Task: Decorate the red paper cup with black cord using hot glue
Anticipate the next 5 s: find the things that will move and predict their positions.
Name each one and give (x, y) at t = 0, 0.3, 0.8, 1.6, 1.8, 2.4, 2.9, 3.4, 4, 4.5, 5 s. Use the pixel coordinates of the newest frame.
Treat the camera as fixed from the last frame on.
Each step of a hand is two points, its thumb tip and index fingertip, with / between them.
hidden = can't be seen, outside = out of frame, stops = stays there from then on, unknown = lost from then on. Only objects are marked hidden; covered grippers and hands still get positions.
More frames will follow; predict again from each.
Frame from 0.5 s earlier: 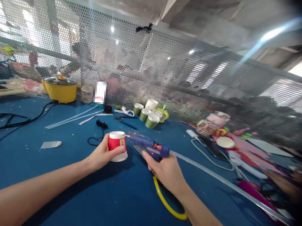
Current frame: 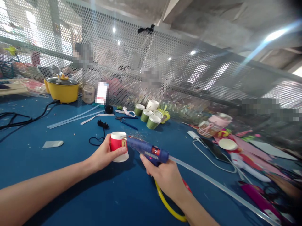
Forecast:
red paper cup: (119, 146) (119, 146) (118, 146) (119, 146) (119, 146) (119, 147) (120, 147) (124, 152) (124, 155) stops
blue hot glue gun: (148, 151) (149, 150) (151, 149) (151, 149) (151, 148) (153, 145) (153, 143) (157, 136) (149, 138) hidden hidden
piece of black cord: (95, 141) (95, 141) (95, 141) (95, 141) (95, 141) (95, 141) (95, 141) (95, 141) (114, 139) (122, 125) (127, 123)
left hand: (126, 147)/(121, 137) (127, 147)/(121, 137) (127, 146)/(122, 138) (126, 145)/(122, 138) (126, 146)/(122, 137) (126, 147)/(123, 139) (127, 147)/(123, 138) (128, 162)/(127, 142) (111, 141)/(111, 140) (118, 123)/(116, 126) (125, 124)/(123, 128)
right hand: (141, 156)/(146, 167) (142, 155)/(144, 165) (144, 154)/(150, 169) (145, 154)/(150, 169) (145, 153)/(150, 168) (147, 150)/(148, 161) (147, 149)/(148, 157) (155, 141)/(155, 147) (152, 140)/(155, 149) (138, 131)/(135, 135) (132, 118)/(127, 118)

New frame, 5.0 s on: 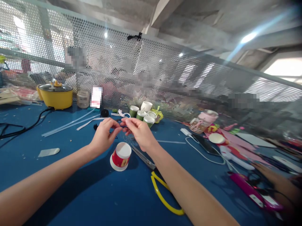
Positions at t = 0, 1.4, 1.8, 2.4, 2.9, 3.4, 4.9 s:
piece of black cord: (121, 126) (130, 135) (130, 153) (128, 158) stops
left hand: (120, 127)/(118, 130) (124, 134)/(120, 137) (122, 155)/(119, 160) (120, 158)/(118, 161) (119, 157)/(118, 160) (119, 156)/(118, 159) (118, 155)/(118, 157)
right hand: (126, 120)/(122, 121) (134, 133)/(133, 135) (135, 150)/(136, 152) (134, 155)/(136, 158) (134, 155)/(136, 158) (134, 154)/(137, 158) (134, 152)/(135, 155)

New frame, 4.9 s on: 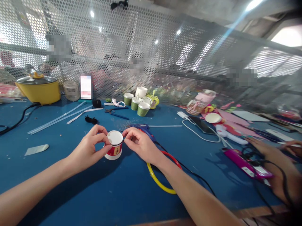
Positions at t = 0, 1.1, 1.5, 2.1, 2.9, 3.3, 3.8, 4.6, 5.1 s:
red paper cup: (114, 145) (110, 150) (109, 154) (110, 156) (112, 155) stops
left hand: (109, 144)/(110, 147) (108, 141)/(112, 134) (108, 139)/(109, 137) stops
right hand: (126, 140)/(128, 143) (121, 138)/(125, 142) (120, 138)/(123, 142) (122, 138)/(124, 141) (119, 141)/(115, 139) (118, 142)/(116, 140) (117, 144)/(115, 140) stops

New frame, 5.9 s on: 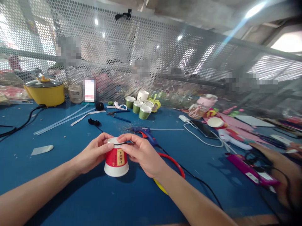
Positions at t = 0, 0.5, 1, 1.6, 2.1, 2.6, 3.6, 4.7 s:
red paper cup: (116, 158) (116, 158) (116, 158) (109, 160) (109, 162) (108, 162) (106, 154) (104, 151)
piece of black cord: (119, 144) (119, 144) (119, 144) (119, 146) (118, 146) (117, 146) (115, 140) (113, 138)
left hand: (114, 143)/(114, 141) (114, 143)/(114, 141) (114, 143)/(114, 141) (114, 140)/(114, 144) (116, 142)/(115, 145) (115, 142)/(114, 145) (111, 137)/(110, 140) (109, 135)/(108, 138)
right hand: (121, 145)/(120, 143) (122, 145)/(120, 143) (123, 145)/(120, 143) (124, 139)/(121, 141) (119, 142)/(118, 145) (120, 143)/(118, 144) (131, 131)/(134, 143) (123, 142)/(122, 143)

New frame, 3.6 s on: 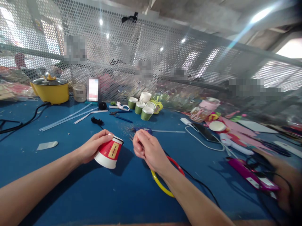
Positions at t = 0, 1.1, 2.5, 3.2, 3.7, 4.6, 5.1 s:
red paper cup: (109, 152) (107, 149) (107, 149) (107, 149) (106, 146) (111, 141) (113, 142)
piece of black cord: (118, 139) (116, 137) (117, 136) (116, 136) (115, 134) (122, 141) (125, 145)
left hand: (114, 135)/(113, 139) (112, 134)/(111, 137) (113, 131)/(115, 139) (111, 131)/(112, 135) (111, 129)/(111, 135) (115, 137)/(111, 133) (117, 141)/(114, 132)
right hand: (135, 131)/(137, 142) (126, 141)/(125, 142) (133, 150)/(137, 149) (121, 155)/(123, 159) (143, 152)/(140, 145) (147, 125)/(147, 132) (150, 135)/(150, 132)

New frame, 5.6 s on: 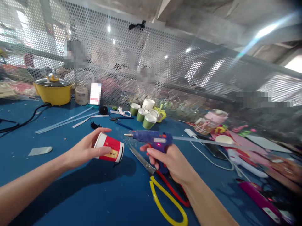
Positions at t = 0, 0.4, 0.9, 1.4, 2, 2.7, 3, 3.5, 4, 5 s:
blue hot glue gun: (152, 140) (152, 151) (152, 151) (154, 151) (152, 150) (151, 149) (154, 149) (151, 149) (150, 148) (152, 145)
right hand: (146, 147)/(144, 150) (144, 161)/(146, 167) (144, 161)/(142, 163) (146, 159)/(150, 171) (146, 158)/(150, 169) (145, 156)/(148, 167) (145, 157)/(148, 169) (144, 157)/(147, 170) (143, 157)/(146, 169) (145, 154)/(147, 165)

